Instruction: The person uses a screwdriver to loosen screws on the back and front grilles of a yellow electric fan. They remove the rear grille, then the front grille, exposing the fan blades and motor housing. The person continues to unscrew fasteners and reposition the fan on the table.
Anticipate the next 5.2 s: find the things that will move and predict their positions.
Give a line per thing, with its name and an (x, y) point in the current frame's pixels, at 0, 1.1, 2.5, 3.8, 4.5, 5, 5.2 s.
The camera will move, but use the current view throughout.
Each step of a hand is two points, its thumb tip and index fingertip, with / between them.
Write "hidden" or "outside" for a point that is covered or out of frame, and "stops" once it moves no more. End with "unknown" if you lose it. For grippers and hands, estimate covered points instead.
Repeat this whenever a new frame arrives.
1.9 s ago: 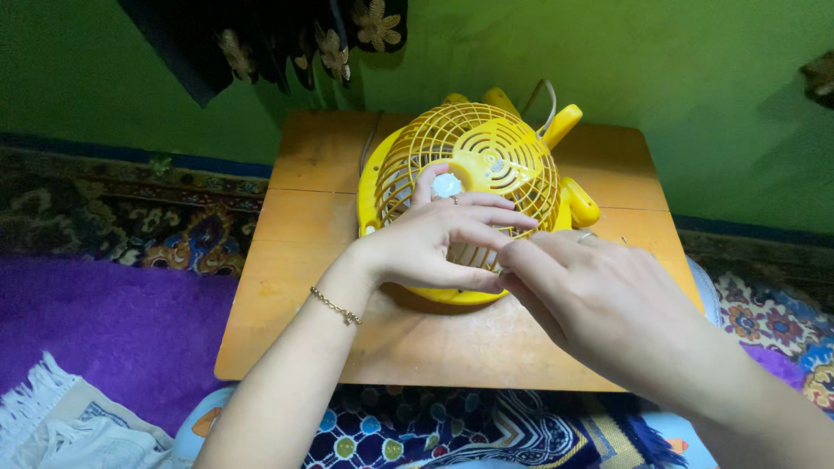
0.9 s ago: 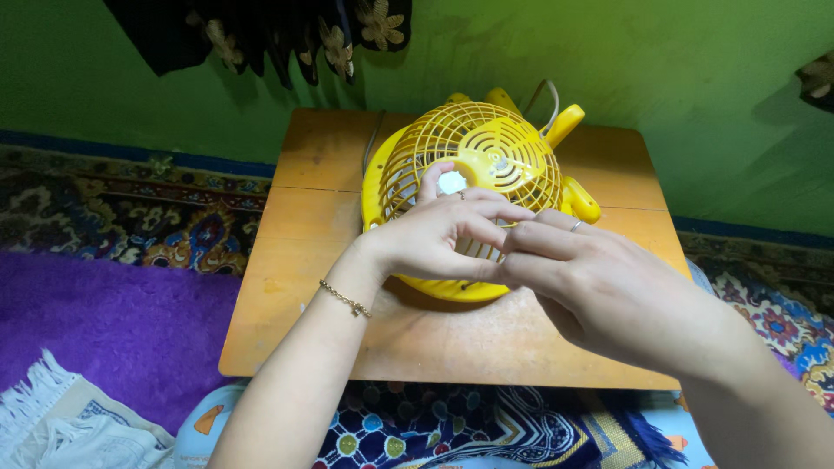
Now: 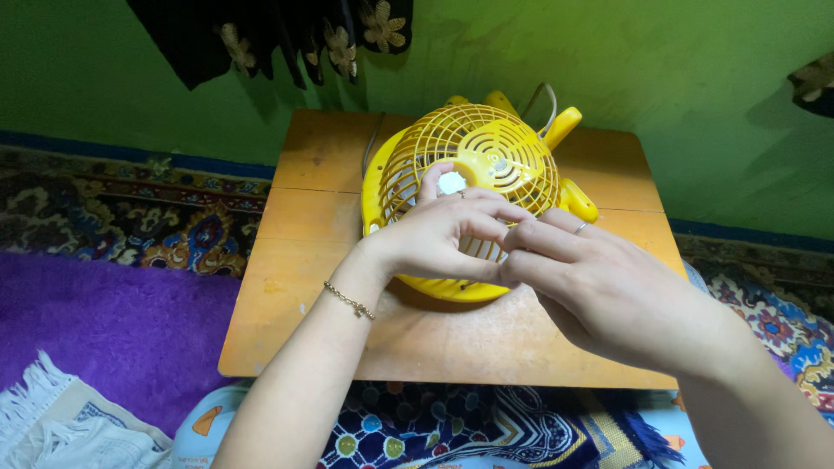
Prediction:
yellow electric fan: (467, 195) (467, 197) (472, 188) (513, 175) (489, 141) (419, 161) (422, 170)
left hand: (507, 285)/(512, 263) (515, 286)/(515, 255) (408, 246)/(414, 223) (459, 272)/(475, 209) (424, 219)/(402, 157) (364, 231)/(357, 195) (366, 243)/(353, 200)
right hand: (533, 291)/(511, 281) (518, 264)/(528, 250) (596, 316)/(597, 300) (461, 232)/(434, 202) (492, 284)/(482, 264) (641, 249)/(640, 227) (630, 258)/(627, 233)

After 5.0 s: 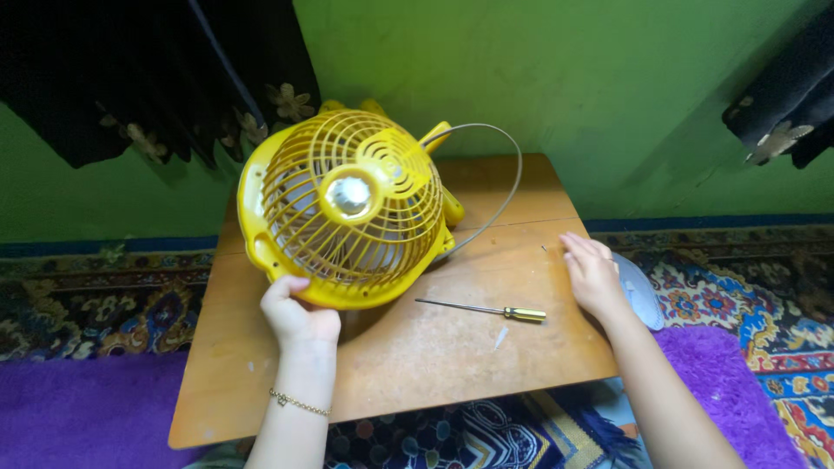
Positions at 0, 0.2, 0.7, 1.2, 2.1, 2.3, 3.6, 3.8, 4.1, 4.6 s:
yellow electric fan: (347, 208) (353, 216) (355, 228) (359, 226) (359, 237) (360, 238) (373, 247) (366, 246) (357, 241) (352, 238)
yellow-handled screwdriver: (498, 311) (498, 311) (498, 311) (498, 311) (565, 288) (565, 288) (548, 282) (523, 281) (522, 294) (534, 284)
left hand: (301, 279)/(294, 246) (306, 290)/(292, 252) (308, 296)/(307, 262) (305, 292)/(311, 281) (300, 310)/(303, 330) (301, 318)/(304, 335) (313, 352)/(312, 357) (309, 349)/(310, 354) (291, 331)/(301, 344) (273, 299)/(295, 299)
right hand: (568, 256)/(563, 237) (561, 266)/(555, 244) (568, 263)/(561, 245) (572, 263)/(568, 247) (584, 292)/(582, 277) (582, 282)/(578, 274) (543, 246)/(538, 238) (502, 265)/(499, 248) (508, 269)/(501, 265) (524, 249)/(521, 248)

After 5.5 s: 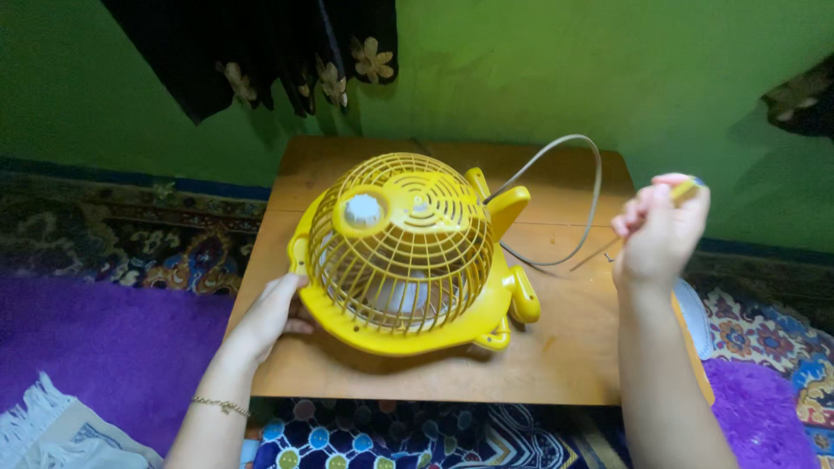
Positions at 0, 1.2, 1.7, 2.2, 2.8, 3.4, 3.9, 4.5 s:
yellow electric fan: (404, 251) (401, 250) (398, 251) (392, 250) (388, 238) (392, 219) stops
yellow-handled screwdriver: (636, 227) (548, 296) (530, 313) (545, 317) (523, 262) (519, 283) stops
left hand: (301, 276)/(319, 288) (525, 267)/(558, 242) (515, 328)/(525, 309) (518, 337)/(535, 321) (527, 270)/(540, 249) (496, 291)/(517, 274) (502, 294)/(525, 281) (510, 307)/(512, 296)
right hand: (661, 186)/(665, 185) (596, 270)/(566, 270) (538, 295)/(525, 288) (537, 305)/(575, 314) (530, 234)/(566, 237) (499, 282)/(531, 266) (508, 280)/(557, 285) (504, 303)/(519, 263)

